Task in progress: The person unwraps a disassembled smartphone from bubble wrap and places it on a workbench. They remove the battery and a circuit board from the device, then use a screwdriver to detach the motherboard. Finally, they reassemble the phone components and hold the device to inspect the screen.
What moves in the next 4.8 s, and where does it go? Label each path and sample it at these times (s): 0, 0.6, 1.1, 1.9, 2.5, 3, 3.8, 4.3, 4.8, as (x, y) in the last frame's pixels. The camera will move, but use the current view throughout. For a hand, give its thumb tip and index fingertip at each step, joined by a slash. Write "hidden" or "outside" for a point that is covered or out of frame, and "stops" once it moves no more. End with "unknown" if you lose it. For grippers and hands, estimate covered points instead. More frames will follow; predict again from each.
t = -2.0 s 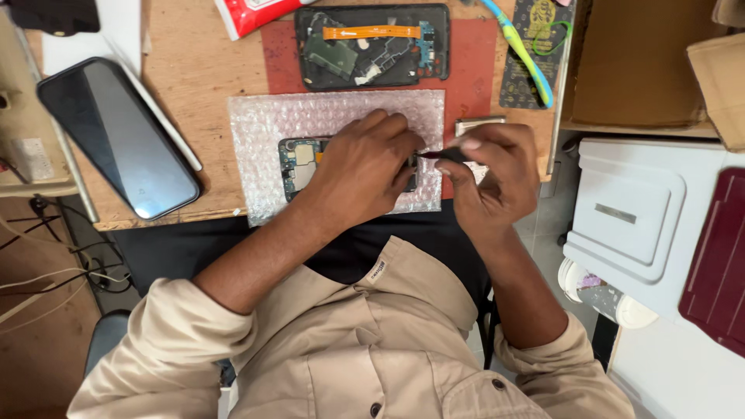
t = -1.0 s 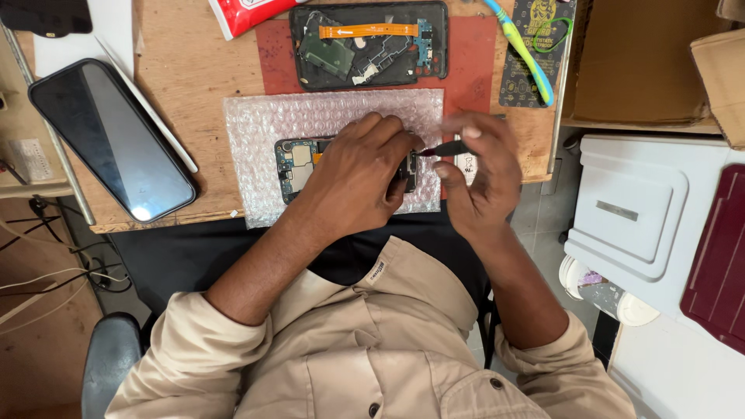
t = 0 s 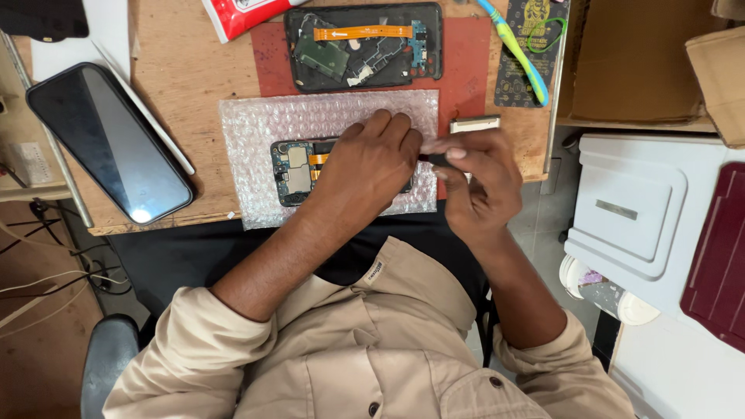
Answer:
black and purple screwdriver: (442, 158) (488, 150) (484, 152) (441, 169) (418, 178) (417, 176) (407, 184) stops
left hand: (405, 160)/(404, 151) (402, 158)/(405, 149) (293, 70)/(300, 63) (371, 199)/(372, 159) (386, 186)/(386, 180) (381, 190)/(376, 193) (378, 186)/(380, 157) (372, 185)/(384, 159) (380, 186)/(380, 182)
right hand: (436, 157)/(452, 144) (480, 156)/(548, 133) (470, 159)/(534, 131) (423, 177)/(459, 151) (425, 180)/(429, 174) (422, 192)/(426, 179) (417, 184)/(420, 181) (416, 186)/(421, 174) (425, 181)/(418, 180)

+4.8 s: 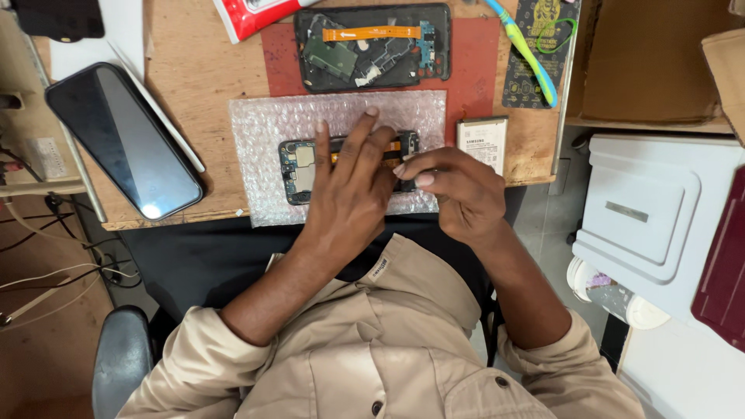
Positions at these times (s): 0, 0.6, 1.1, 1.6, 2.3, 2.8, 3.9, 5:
black and purple screwdriver: (416, 177) (422, 174) (431, 164) (428, 164) (455, 169) (492, 144) (457, 163) (458, 155)
small black plastic speaker cover: (409, 157) (409, 157) (409, 157) (409, 157) (409, 157) (409, 157) (413, 167) (413, 176)
left hand: (385, 183)/(384, 179) (299, 72)/(301, 70) (390, 171)/(401, 157) (400, 175)/(393, 167) (394, 173)/(390, 165) (324, 104)/(333, 96) (359, 204)/(351, 145) (355, 201)/(359, 149)
right hand: (429, 177)/(422, 176) (404, 179)/(422, 175) (428, 174)/(438, 152) (434, 172)/(442, 151) (459, 166)/(468, 159) (491, 148)/(532, 113) (412, 163)/(426, 142) (414, 162)/(434, 154)

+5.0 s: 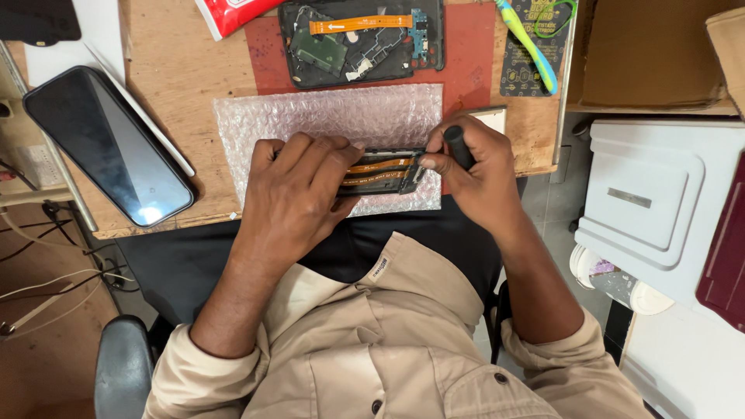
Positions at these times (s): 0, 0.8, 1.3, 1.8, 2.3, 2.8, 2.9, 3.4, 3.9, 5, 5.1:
opened smartphone frame: (352, 175) (348, 167) (352, 167) (352, 165) (355, 162) (354, 162) (355, 162) (358, 164) (365, 162) stops
black and purple screwdriver: (460, 149) (471, 154) (489, 100) (435, 163) (426, 143) (438, 170) (440, 168) (445, 159) (449, 171) (446, 127) (447, 130)
motherboard with two orange ribbon cables: (295, 170) (295, 170) (295, 170) (295, 170) (295, 170) (295, 170) (298, 171) (306, 171) (317, 175) (330, 179) (330, 177)
small black plastic speaker cover: (413, 172) (424, 184) (420, 49) (387, 28) stops
left hand: (354, 200)/(357, 147) (352, 202)/(347, 145) (349, 197)/(332, 137) (325, 206)/(305, 143) (328, 206)/(303, 131) (326, 206)/(301, 141) (326, 203)/(305, 154) (327, 207)/(305, 147) (325, 202)/(307, 151) (328, 176)/(316, 172) (328, 175)/(317, 171)
right hand: (414, 157)/(435, 149) (429, 178)/(441, 167) (458, 81)/(459, 75) (411, 171)/(421, 152) (411, 162)/(419, 147) (412, 179)/(427, 173) (414, 176)/(421, 167) (415, 175)/(411, 155) (415, 188)/(409, 167) (431, 140)/(441, 130) (430, 141)/(442, 131)

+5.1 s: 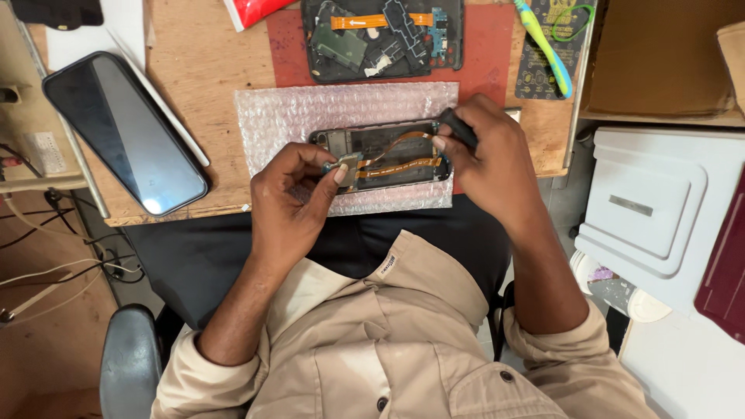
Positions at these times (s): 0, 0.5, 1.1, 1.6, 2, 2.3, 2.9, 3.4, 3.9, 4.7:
opened smartphone frame: (381, 156) (377, 144) (376, 150) (377, 150) (367, 151) (368, 152) (368, 152) (372, 149) (366, 144) (365, 146)
black and purple screwdriver: (459, 129) (421, 170) (359, 202) (362, 204) (373, 203) (370, 212) (374, 205) (490, 101) (480, 102) (480, 94)
motherboard with two orange ribbon cables: (346, 170) (340, 156) (331, 154) (333, 153) (304, 148) (80, 57) (191, 85) (200, 92) stops
left hand: (342, 169)/(331, 165) (336, 161)/(323, 145) (331, 162)/(315, 139) (334, 163)/(317, 143) (306, 152)/(279, 133) (87, 70)/(38, 73) (187, 85)/(146, 68) (333, 199)/(305, 120) (333, 186)/(305, 98) (334, 188)/(306, 105)
right hand: (441, 140)/(454, 130) (406, 173)/(412, 163) (363, 206)/(351, 187) (354, 198)/(353, 187) (360, 203)/(363, 186) (363, 206)/(360, 193) (368, 200)/(363, 188) (488, 109)/(485, 68) (469, 121)/(466, 83) (424, 149)/(432, 147)

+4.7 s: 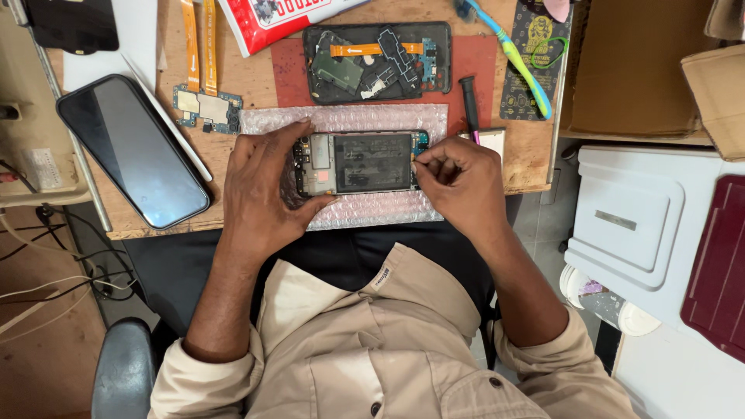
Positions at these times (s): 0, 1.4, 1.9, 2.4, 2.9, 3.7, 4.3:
small metal pry pin: hidden hidden (448, 164) (425, 164) (424, 150) (416, 156) (414, 161)
left hand: (331, 202)/(306, 125) (328, 207)/(305, 143) (335, 204)/(308, 162) (337, 205)/(307, 166) (338, 206)/(307, 168) (338, 207)/(302, 173) (338, 203)/(300, 170)
right hand: (416, 165)/(424, 163) (502, 59)/(505, 50) (451, 161)/(453, 153) (428, 155)/(435, 144) (428, 146)/(427, 139) (434, 137)/(421, 141) (439, 144)/(421, 147)

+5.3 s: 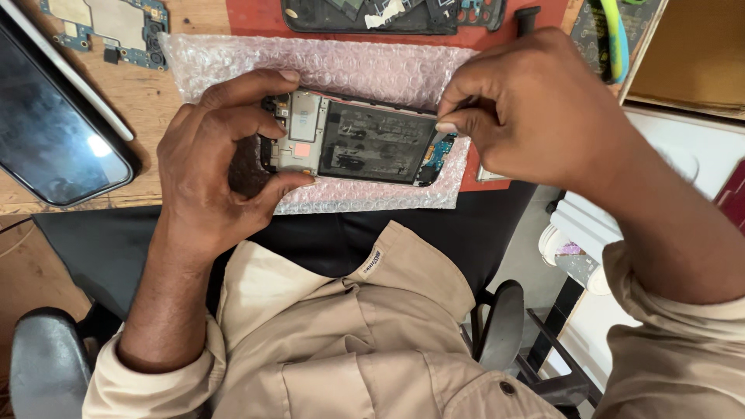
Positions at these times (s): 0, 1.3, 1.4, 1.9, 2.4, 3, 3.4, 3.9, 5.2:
opened smartphone frame: (356, 137) (346, 136) (337, 130) (335, 124) (338, 123) (341, 124) stops
small metal pry pin: (439, 132) (435, 144) (434, 147) (421, 160) (414, 167) (411, 170) (405, 173) (419, 171) (464, 120)
left hand: (324, 178)/(270, 129) (314, 170)/(283, 112) (300, 159)/(293, 93) (382, 223)/(369, 141) (384, 218)/(372, 140) (385, 217)/(373, 141) (385, 218)/(372, 139) (387, 219)/(375, 142) (412, 242)/(412, 188)
right hand: (459, 119)/(452, 111) (461, 133)/(452, 125) (452, 139)/(447, 128) (434, 149)/(441, 131) (430, 149)/(430, 147) (430, 159)/(423, 151) (422, 163)/(417, 160) (442, 162)/(425, 161) (431, 186)/(427, 164)

